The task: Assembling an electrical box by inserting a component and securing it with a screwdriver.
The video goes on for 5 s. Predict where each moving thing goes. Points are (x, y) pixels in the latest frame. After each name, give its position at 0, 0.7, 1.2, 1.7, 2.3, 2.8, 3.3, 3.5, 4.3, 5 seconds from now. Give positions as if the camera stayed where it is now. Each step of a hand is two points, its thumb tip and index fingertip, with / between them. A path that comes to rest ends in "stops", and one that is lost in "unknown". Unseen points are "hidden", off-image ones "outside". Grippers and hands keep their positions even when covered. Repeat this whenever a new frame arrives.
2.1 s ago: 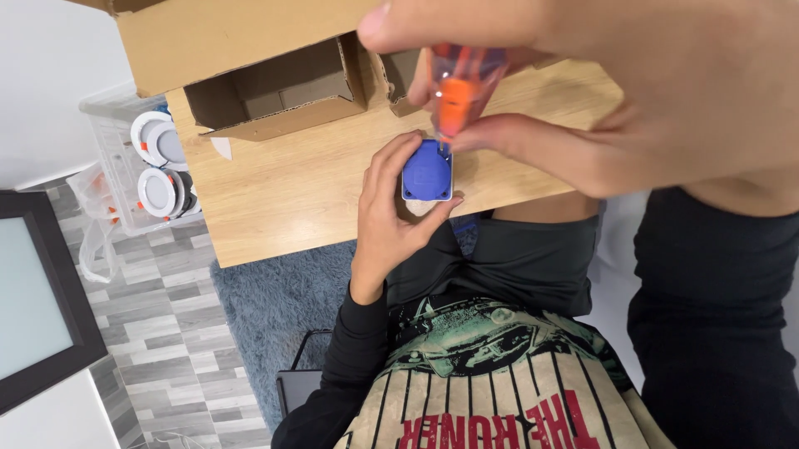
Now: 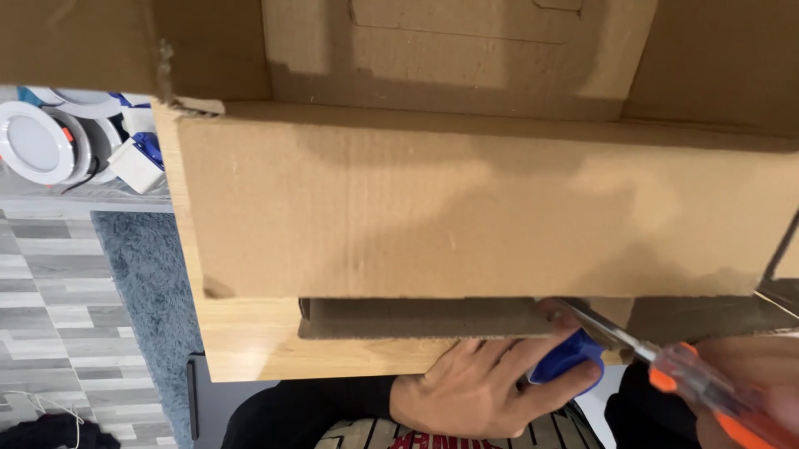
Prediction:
small silver screw: hidden hidden (502, 440) outside (509, 444) (520, 447) outside outside outside outside
left hand: (574, 372)/(598, 361) (569, 406)/(569, 381) outside/(512, 446) outside (497, 432)/(499, 424) (504, 434)/(510, 434) (581, 431)/(622, 431) (572, 396)/(625, 384) (578, 409)/(595, 379) (576, 409)/(594, 381)

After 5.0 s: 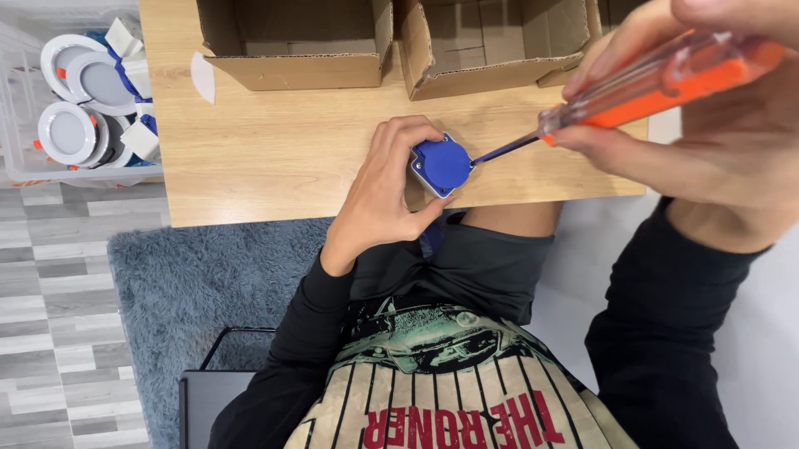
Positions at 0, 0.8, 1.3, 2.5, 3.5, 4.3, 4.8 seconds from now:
orange-handled screwdriver: (568, 122) (563, 139) (559, 141) (565, 127) (562, 138) (565, 147) (576, 118)
right hand: (554, 140)/(676, 15) (560, 159)/(657, 33) (601, 150)/(639, 41) (501, 127)/(632, 11) (527, 175)/(625, 29) (604, 161)/(621, 82) (525, 119)/(661, 11)

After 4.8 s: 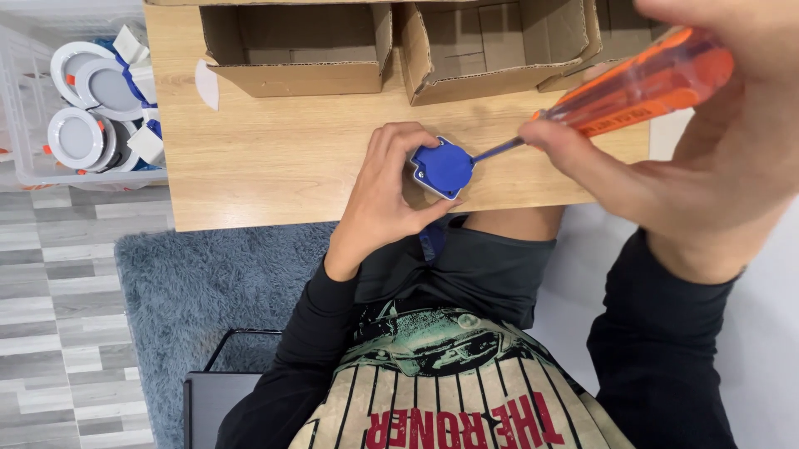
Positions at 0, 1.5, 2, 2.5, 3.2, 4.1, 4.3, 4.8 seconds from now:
blue and white electrical socket box: (441, 170) (437, 138) (450, 151) stops
orange-handled screwdriver: (568, 120) hidden hidden hidden (627, 197) (602, 186) (608, 188) (662, 111)
small silver screw: hidden hidden hidden hidden (405, 209) (407, 196) (418, 199) (497, 159)
left hand: (461, 198)/(438, 145) (415, 145)/(436, 114) (432, 161)/(437, 134) (378, 167)/(382, 132) (395, 211)/(397, 205) (403, 201)/(403, 195) (416, 204)/(416, 199) (470, 178)/(457, 105)

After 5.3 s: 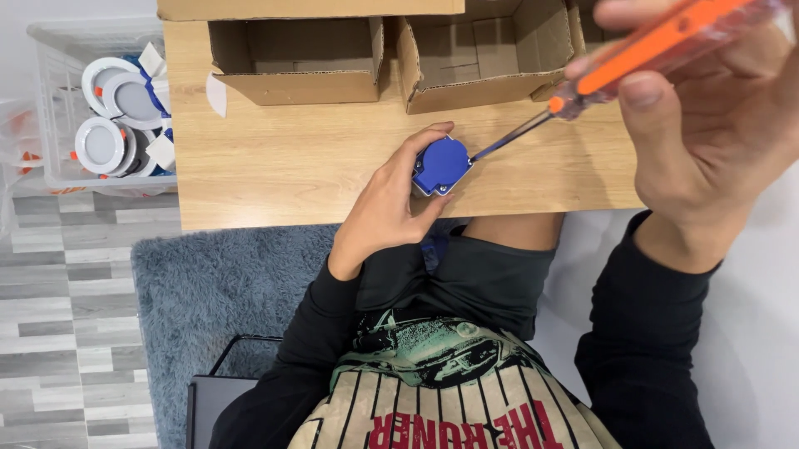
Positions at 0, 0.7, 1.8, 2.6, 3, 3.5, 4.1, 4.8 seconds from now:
orange-handled screwdriver: (574, 97) (571, 94) (552, 128) (552, 142) (546, 127) (544, 128) (549, 125) (541, 138)
right hand: (637, 70)/outside (511, 93)/outside (582, 137)/(615, 35) (595, 149)/(627, 49) (508, 130)/(613, 40) (524, 142)/(590, 37) (489, 122)/(602, 35) (549, 154)/(588, 52)

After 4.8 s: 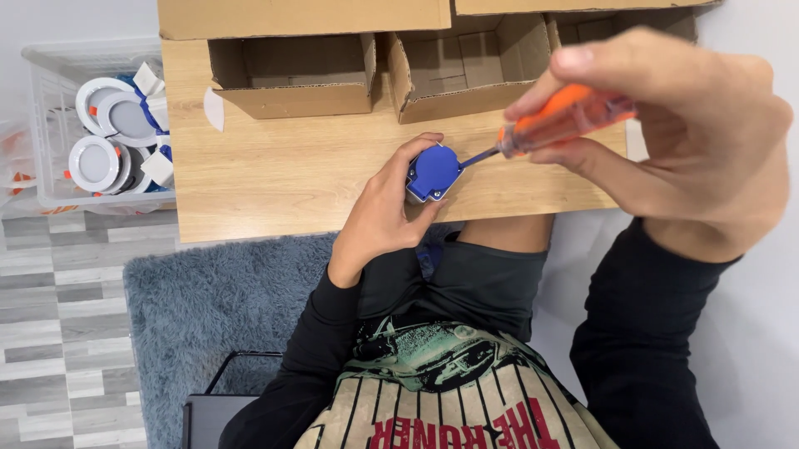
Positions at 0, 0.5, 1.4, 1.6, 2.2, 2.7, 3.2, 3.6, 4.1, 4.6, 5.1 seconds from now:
orange-handled screwdriver: (524, 135) (539, 125) (534, 126) (530, 126) (530, 116) (524, 117) (533, 129) (532, 122) (529, 135) (540, 123) (657, 91)
right hand: (533, 150)/(561, 54) (471, 132)/(576, 36) (474, 144)/(574, 39) (554, 128)/(577, 27) (473, 117)/(574, 22) (496, 122)/(570, 20) (559, 131)/(581, 46) (481, 125)/(572, 23) (557, 138)/(571, 51) (531, 90)/(632, 16) (754, 53)/(688, 55)

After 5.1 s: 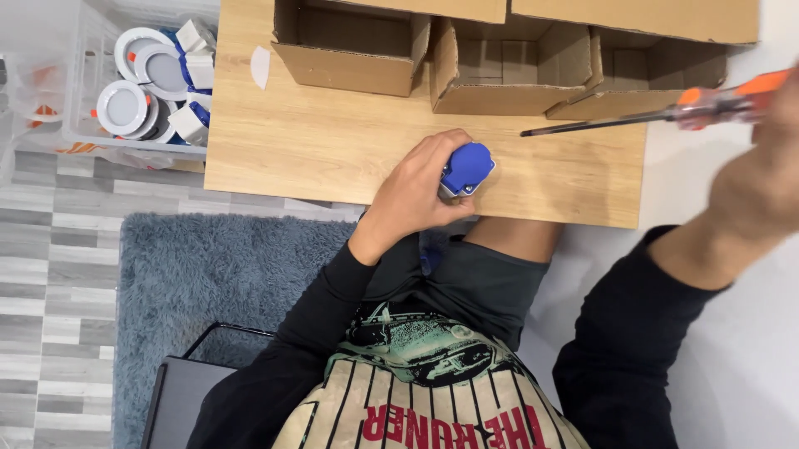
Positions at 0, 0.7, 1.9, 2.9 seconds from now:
blue and white electrical socket box: (466, 171) (430, 163) (458, 213) (328, 193)
orange-handled screwdriver: (693, 110) (556, 169) (526, 165) (526, 165)
left hand: (468, 196)/(469, 143) (415, 168)/(406, 114) (442, 229)/(463, 202) (334, 229)/(320, 149)
right hand: (789, 85)/(725, 82) (567, 174)/(605, 168) (482, 228)/(486, 174) (455, 214)/(458, 188)

